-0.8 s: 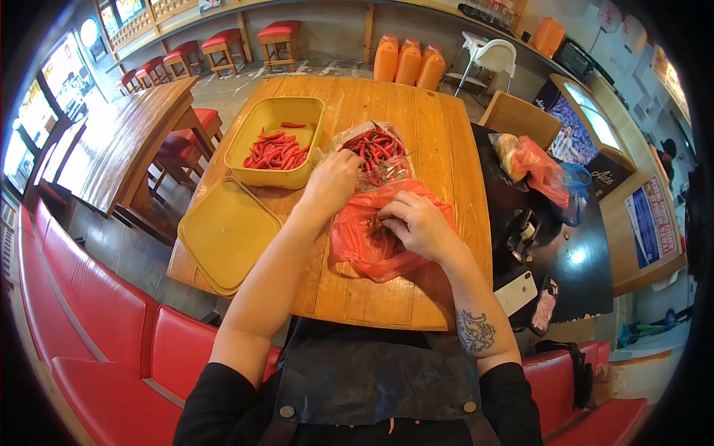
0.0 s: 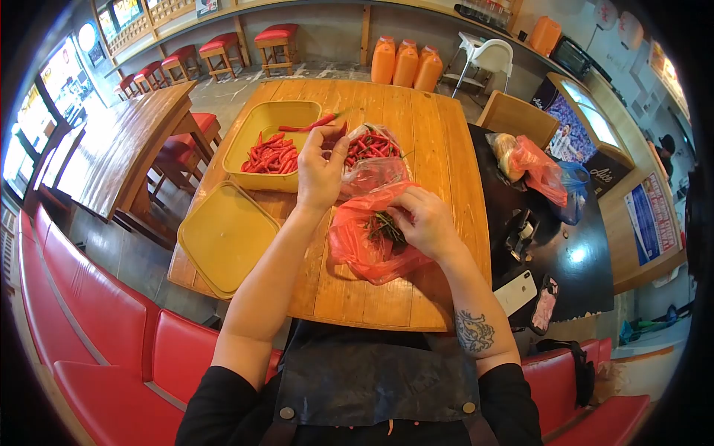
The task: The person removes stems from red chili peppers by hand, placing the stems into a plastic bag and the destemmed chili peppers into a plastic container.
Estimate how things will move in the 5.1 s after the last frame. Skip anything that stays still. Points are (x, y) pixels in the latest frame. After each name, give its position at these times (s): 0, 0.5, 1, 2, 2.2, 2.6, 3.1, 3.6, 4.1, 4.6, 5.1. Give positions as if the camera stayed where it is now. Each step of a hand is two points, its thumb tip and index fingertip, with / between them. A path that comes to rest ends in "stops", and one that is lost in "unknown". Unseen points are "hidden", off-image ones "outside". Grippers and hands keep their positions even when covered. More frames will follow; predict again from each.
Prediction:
red chili pepper: (322, 120) (392, 193) hidden hidden hidden hidden hidden hidden hidden hidden hidden
red chili pepper: hidden hidden hidden (385, 196) (375, 182) (383, 195) (387, 198) (391, 192) hidden hidden hidden
left hand: (346, 138)/(343, 133) (391, 186)/(392, 177) (340, 171)/(337, 168) (392, 206)/(389, 193) (385, 192)/(377, 181) (384, 202)/(382, 189) (388, 205)/(385, 194) (388, 196)/(386, 193) (309, 146)/(309, 131) (345, 166)/(353, 154) (385, 192)/(380, 184)
right hand: (391, 212)/(393, 207) (389, 205)/(393, 189) (398, 201)/(398, 194) (399, 196)/(398, 187) (395, 199)/(394, 187) (400, 202)/(398, 195) (403, 199)/(409, 200) (405, 195)/(412, 199) (390, 218)/(391, 216) (389, 217)/(389, 212) (400, 198)/(401, 187)

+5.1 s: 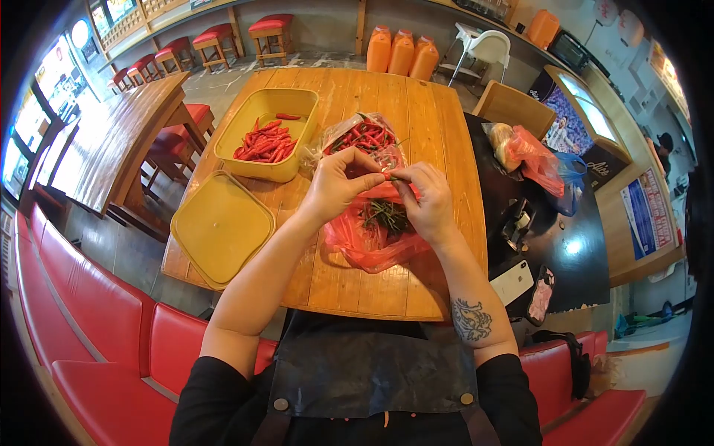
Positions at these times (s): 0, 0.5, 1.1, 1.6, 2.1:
red chili pepper: (377, 175) (382, 177) (384, 176) (335, 140) hidden
left hand: (380, 179)/(375, 171) (384, 184)/(380, 175) (387, 182)/(382, 176) (343, 144)/(341, 137) (320, 135)/(311, 120)
right hand: (396, 185)/(396, 173) (397, 185)/(400, 180) (398, 180)/(406, 182) (406, 177)/(405, 175) (383, 202)/(388, 199)

